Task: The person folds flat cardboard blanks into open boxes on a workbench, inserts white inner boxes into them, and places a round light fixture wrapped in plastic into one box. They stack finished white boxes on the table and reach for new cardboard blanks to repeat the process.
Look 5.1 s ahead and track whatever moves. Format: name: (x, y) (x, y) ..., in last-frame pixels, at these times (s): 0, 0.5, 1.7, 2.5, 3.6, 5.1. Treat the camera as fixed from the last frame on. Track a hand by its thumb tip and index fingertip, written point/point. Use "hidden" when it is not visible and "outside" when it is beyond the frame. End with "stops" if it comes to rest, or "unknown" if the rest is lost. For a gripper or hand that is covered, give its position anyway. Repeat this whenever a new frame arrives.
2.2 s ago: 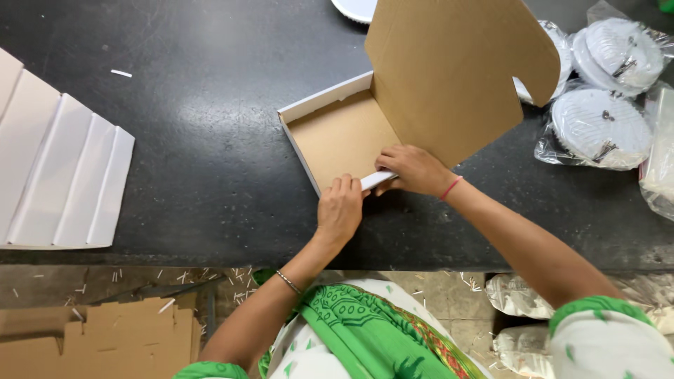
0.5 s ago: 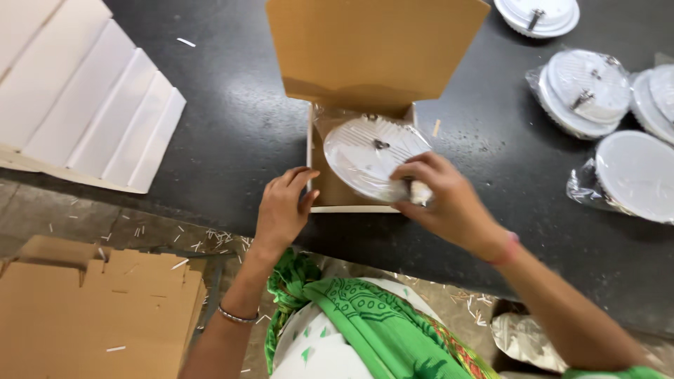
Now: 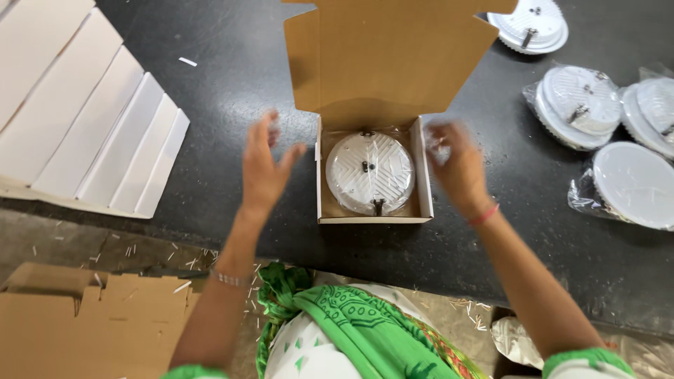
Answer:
white cardboard box with brown interior: (374, 142) (377, 136) (383, 147) (383, 90) (383, 88) (352, 169)
left hand: (304, 144)/(272, 110) (332, 77)/(314, 46) (318, 157)/(294, 100) (323, 23)/(323, 22) (317, 99)/(320, 57) (266, 299)/(279, 270)
right hand: (429, 149)/(432, 130) (441, 85)/(455, 66) (455, 153)/(451, 131) (477, 49)/(475, 45) (451, 101)/(465, 83) (406, 165)/(389, 161)

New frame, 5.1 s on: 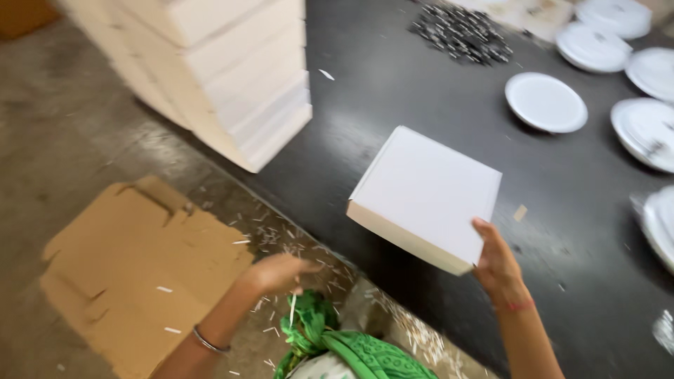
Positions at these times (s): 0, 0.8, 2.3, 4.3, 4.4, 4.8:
white cardboard box with brown interior: (427, 198) outside outside hidden hidden hidden
stack of flat cardboard blanks: (142, 279) (142, 279) (142, 279) (186, 263) (184, 264) (171, 270)
brown and white foldable box blank: hidden hidden hidden (155, 264) (154, 265) (138, 268)
left hand: (305, 279)/(325, 261) (225, 59)/outside (185, 60)/(114, 32) (144, 360)/(138, 376) (142, 358)/outside (126, 344)/(116, 363)
right hand: (478, 217)/(462, 210) outside unknown

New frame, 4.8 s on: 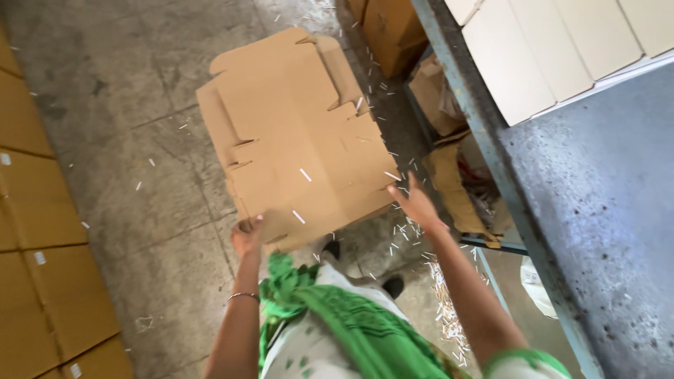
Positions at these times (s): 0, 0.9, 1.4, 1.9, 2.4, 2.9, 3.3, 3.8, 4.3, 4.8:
stack of flat cardboard blanks: (300, 147) (301, 153) (358, 162) (317, 192) (217, 229) (238, 237) (226, 213) (272, 192) (481, 265) (638, 314)
brown and white foldable box blank: (300, 142) (300, 148) (355, 159) (317, 187) (216, 227) (236, 236) (224, 211) (276, 189) (490, 266) (659, 324)
left hand: (265, 207)/(247, 215) (255, 209)/(249, 199) (325, 223)/(309, 196) (252, 252)/(243, 224) (198, 303)/(185, 283) (225, 318)/(209, 301) (213, 323)/(202, 304) (231, 259)/(225, 238) (376, 274)/(374, 248) (557, 261)/(533, 221)
right hand: (387, 184)/(410, 165) (378, 161)/(376, 172) (392, 201)/(390, 210) (401, 158)/(403, 160) (335, 133)/(343, 123) (363, 110)/(382, 99) (367, 131)/(361, 135) (382, 256)/(386, 247) outside outside

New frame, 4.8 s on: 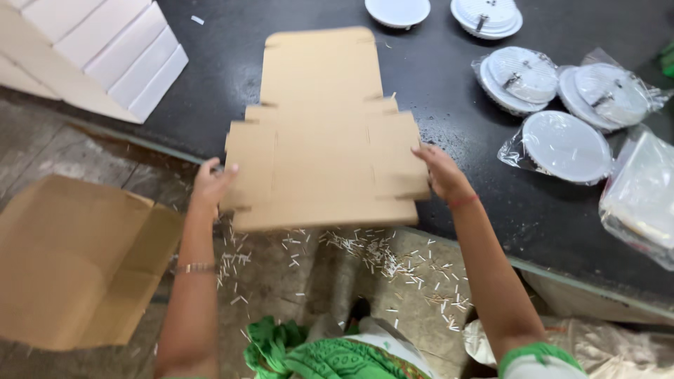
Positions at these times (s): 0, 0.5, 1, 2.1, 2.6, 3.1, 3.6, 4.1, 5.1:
stack of flat cardboard blanks: (323, 147) (314, 115) (375, 126) stops
brown and white foldable box blank: (323, 142) (312, 116) (314, 117) (312, 116) (322, 118) (327, 111) (325, 112) (319, 121) (316, 117)
left hand: (239, 165)/(221, 157) (233, 158)/(212, 147) (226, 162)/(227, 157) (277, 125)/(271, 120) (289, 83)/(284, 96) (289, 100)/(280, 88) (307, 95)/(304, 95) (251, 67)/(267, 79) (306, 177)/(289, 157)
right hand: (414, 152)/(408, 153) (398, 153)/(402, 154) (411, 154)/(410, 145) (350, 127)/(349, 130) (356, 94)/(363, 96) (359, 108)/(376, 94) (343, 107)/(350, 99) (396, 79)/(375, 94) (308, 226)/(319, 189)

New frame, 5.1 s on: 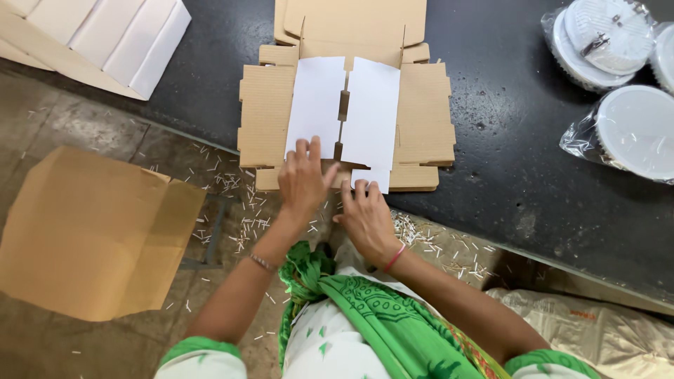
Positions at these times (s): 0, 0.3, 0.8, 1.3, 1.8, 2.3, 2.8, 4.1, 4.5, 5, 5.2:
brown and white foldable box blank: (345, 95) (336, 100) (335, 99) (351, 93) (350, 92) (365, 90) (368, 90) (374, 94) (375, 95) stops
left hand: (333, 165)/(314, 142) (262, 132)/(257, 138) (344, 160)/(323, 153) (342, 162)/(333, 127) (298, 162)/(281, 140) (275, 42)/(301, 47) (282, 46)/(312, 61) (332, 87)/(321, 72) (335, 92)/(322, 72) (344, 100)/(315, 61) (338, 96)/(310, 60)
right hand: (335, 220)/(348, 180) (339, 223)/(349, 184) (346, 223)/(352, 187) (350, 222)/(359, 189) (344, 192)/(341, 165) (375, 171)/(368, 162) (377, 173)/(367, 164) (357, 179)/(340, 149) (348, 181)/(337, 148) (340, 182)/(354, 154) (319, 170)/(344, 141)

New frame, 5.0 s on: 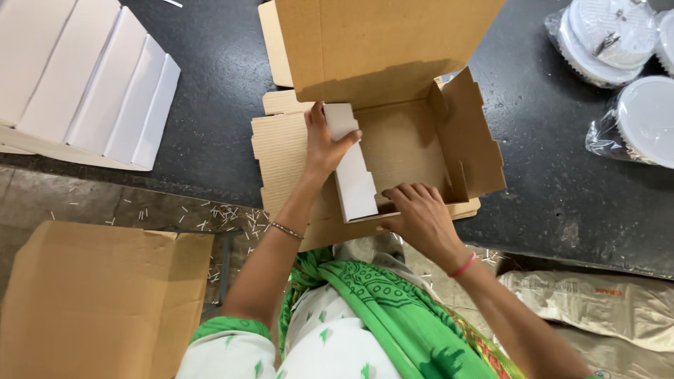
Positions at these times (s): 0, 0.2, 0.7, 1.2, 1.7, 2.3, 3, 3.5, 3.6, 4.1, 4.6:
round white light fixture in plastic wrap: (646, 121) (646, 121) (646, 121) (646, 121) (646, 121) (646, 121) (646, 121) (646, 121) (646, 121) (646, 121) outside
brown and white foldable box blank: (400, 132) (398, 130) (417, 119) (409, 120) (407, 126) (408, 118) (394, 108) (396, 115) (393, 113) (387, 120) (390, 118)
left hand: (358, 131)/(321, 95) (350, 127)/(316, 95) (391, 188)/(393, 161) (391, 183)/(375, 166) (330, 131)/(348, 116) (349, 146)/(353, 136) (383, 174)/(372, 162) (404, 181)/(388, 175) (406, 180)/(386, 177) (443, 191)/(421, 155) (407, 203)/(397, 171)
right hand: (378, 224)/(387, 192) (356, 217)/(377, 183) (424, 193)/(418, 168) (409, 190)/(413, 183) (410, 201)/(407, 181) (465, 175)/(452, 154) (448, 149)/(434, 141) (416, 179)/(422, 156) (411, 179)/(421, 159) (470, 141)/(487, 113) (670, 121)/outside

